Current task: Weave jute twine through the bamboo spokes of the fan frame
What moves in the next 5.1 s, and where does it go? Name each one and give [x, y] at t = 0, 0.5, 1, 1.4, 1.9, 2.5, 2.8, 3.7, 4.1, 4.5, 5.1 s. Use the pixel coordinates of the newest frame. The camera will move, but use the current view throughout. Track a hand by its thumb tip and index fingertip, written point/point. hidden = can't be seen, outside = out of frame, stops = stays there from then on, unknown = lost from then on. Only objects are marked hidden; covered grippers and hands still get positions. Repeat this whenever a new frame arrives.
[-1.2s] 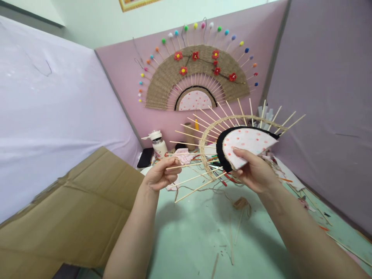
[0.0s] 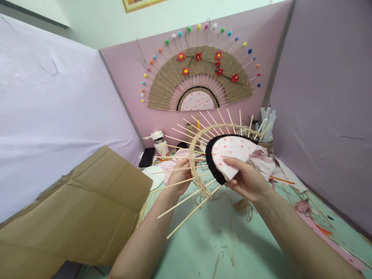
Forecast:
bamboo-spoke fan frame with pink dotted base: [224, 150] [221, 151] [227, 147] [226, 148] [226, 150] [215, 155] [213, 155] [204, 159] [198, 149] [200, 147] [204, 147]
jute twine: [203, 194] [192, 195] [189, 193] [189, 185] [191, 187] [198, 191] [197, 193] [196, 188] [187, 185] [186, 182] [185, 185]
left hand: [200, 162]/[197, 164] [186, 158]/[181, 162] [175, 154]/[175, 157] [174, 158]/[173, 160] [173, 159]/[170, 163] [189, 155]/[190, 156] [187, 156]/[190, 156] [182, 155]/[175, 161] [174, 149]/[174, 161] [174, 152]/[174, 154] [167, 153]/[165, 153]
right hand: [222, 159]/[222, 159] [224, 161]/[225, 162] [228, 158]/[231, 160] [229, 162]/[232, 165] [231, 162]/[233, 165] [223, 170]/[221, 170] [222, 171]/[217, 166] [215, 175]/[202, 171] [204, 178]/[192, 176] [210, 177]/[194, 174] [215, 171]/[200, 170]

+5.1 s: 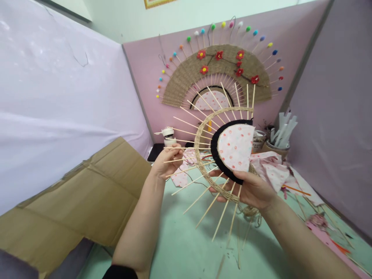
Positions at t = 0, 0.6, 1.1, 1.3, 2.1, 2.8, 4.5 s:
bamboo-spoke fan frame with pink dotted base: [220, 146] [228, 143] [229, 143] [226, 146] [212, 154] [218, 150] [221, 148]
jute twine: [198, 182] [195, 172] [197, 177] [197, 179] [196, 186] [194, 177] hidden
left hand: [183, 149]/[179, 148] [172, 144]/[167, 142] [172, 145]/[168, 143] [172, 147]/[169, 145] [194, 153]/[192, 151] [169, 143]/[166, 144] unknown
right hand: [231, 171]/[215, 169] [240, 166]/[225, 163] [244, 169]/[228, 165] [244, 171]/[227, 168] [233, 180]/[215, 178] [236, 173]/[221, 172] [224, 170]/[212, 168]

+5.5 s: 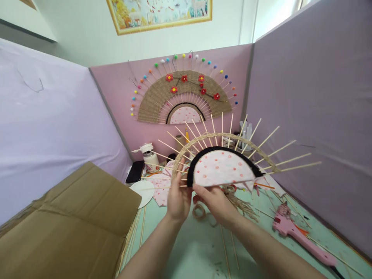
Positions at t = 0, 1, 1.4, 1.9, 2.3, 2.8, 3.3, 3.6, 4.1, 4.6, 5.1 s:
bamboo-spoke fan frame with pink dotted base: [222, 157] [189, 158] [179, 180] [173, 177] [170, 175] [165, 173] [164, 172] [167, 171] [166, 169] [162, 168] [159, 165]
jute twine: [201, 211] [198, 212] [204, 207] [207, 206] [205, 208] [204, 208] [205, 206] [204, 208] [203, 207] [205, 207] [217, 202]
left hand: [181, 171]/[183, 159] [177, 167]/[180, 161] [165, 170]/[168, 168] [161, 167]/[163, 165] [158, 166]/[160, 164] [153, 165]/[156, 164] [152, 165]/[155, 163] [152, 164]/[156, 161] [151, 163]/[155, 160] [148, 162]/[151, 159] [145, 161]/[147, 160]
right hand: [193, 185]/[188, 187] [198, 180]/[195, 172] [212, 167]/[207, 157] [211, 168]/[206, 167] [215, 168]/[212, 171] [226, 160]/[223, 163] [226, 161]/[225, 163] [215, 167]/[209, 163] [207, 177]/[200, 174] [217, 172]/[213, 170] [226, 163]/[222, 162]

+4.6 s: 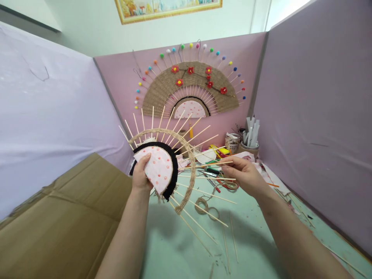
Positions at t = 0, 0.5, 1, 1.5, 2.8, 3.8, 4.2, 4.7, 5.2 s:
bamboo-spoke fan frame with pink dotted base: [165, 161] [162, 158] [162, 157] [161, 156] [150, 151] [148, 151] [143, 151] [147, 150] [151, 149]
jute twine: [206, 201] [219, 197] [218, 196] [216, 198] [219, 197] [209, 200] [222, 201] [250, 210] [238, 203]
left hand: [151, 155]/[154, 152] [148, 154]/[150, 153] [147, 153]/[149, 151] [146, 154]/[149, 152] [136, 154]/[138, 153] [133, 154]/[135, 153] [129, 154]/[131, 153] [133, 154]/[134, 153] [137, 154]/[140, 151]
right hand: [221, 167]/[216, 165] [230, 159]/[226, 158] [219, 164]/[218, 164] [205, 177]/[204, 178] [217, 166]/[213, 168] [205, 176]/[201, 175] [216, 171]/[213, 172] [228, 182]/[227, 187] [230, 180]/[228, 186]

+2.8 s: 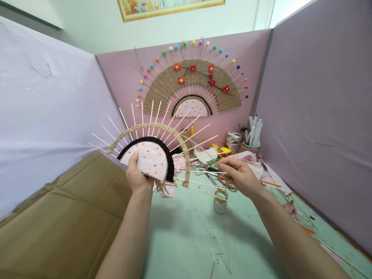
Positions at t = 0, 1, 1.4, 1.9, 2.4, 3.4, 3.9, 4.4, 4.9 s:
bamboo-spoke fan frame with pink dotted base: [152, 150] [150, 149] [145, 149] [149, 148] [153, 147] [176, 151] [194, 142] [185, 148] [162, 151]
jute twine: [221, 196] [211, 199] [225, 200] [254, 209] [241, 202] [219, 221] [219, 220] stops
left hand: [138, 152]/[140, 151] [135, 152]/[137, 151] [131, 152]/[133, 151] [135, 152]/[136, 151] [139, 152]/[142, 149] [162, 155]/[165, 152] [178, 157]/[174, 154] [203, 171]/[210, 167] [182, 160]/[198, 155]
right hand: [219, 164]/[216, 167] [207, 175]/[203, 174] [219, 170]/[215, 170] [231, 181]/[229, 185] [233, 178]/[231, 185] [200, 187]/[193, 169] [216, 163]/[214, 156] [211, 168]/[208, 155] [199, 177]/[201, 170]

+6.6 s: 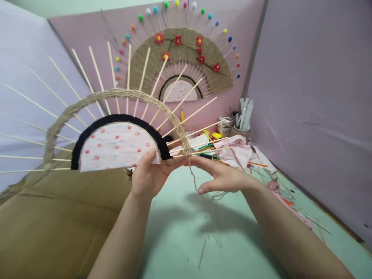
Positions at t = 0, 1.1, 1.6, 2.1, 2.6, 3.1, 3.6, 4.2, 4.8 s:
bamboo-spoke fan frame with pink dotted base: [117, 129] [167, 138] [165, 140] [152, 136] [166, 136] [176, 139] [175, 140] [175, 141] [166, 136]
jute twine: [206, 192] [229, 179] [230, 177] [234, 174] [236, 175] [228, 173] [230, 172] [242, 176] [260, 164]
left hand: [158, 146]/[171, 136] [185, 155]/[205, 160] [181, 156]/[199, 151] [169, 150]/[180, 140] [178, 156]/[194, 152] [186, 167]/[203, 157] [182, 172]/[196, 158] [178, 173]/[202, 153] [169, 167]/[190, 147]
right hand: [200, 192]/[186, 160] [211, 142]/[210, 146] [214, 141]/[213, 145] [237, 150]/[233, 150] [231, 137]/[231, 140] [216, 139]/[217, 143] [220, 138]/[219, 140] [236, 133]/[235, 136] [256, 126]/[255, 128]

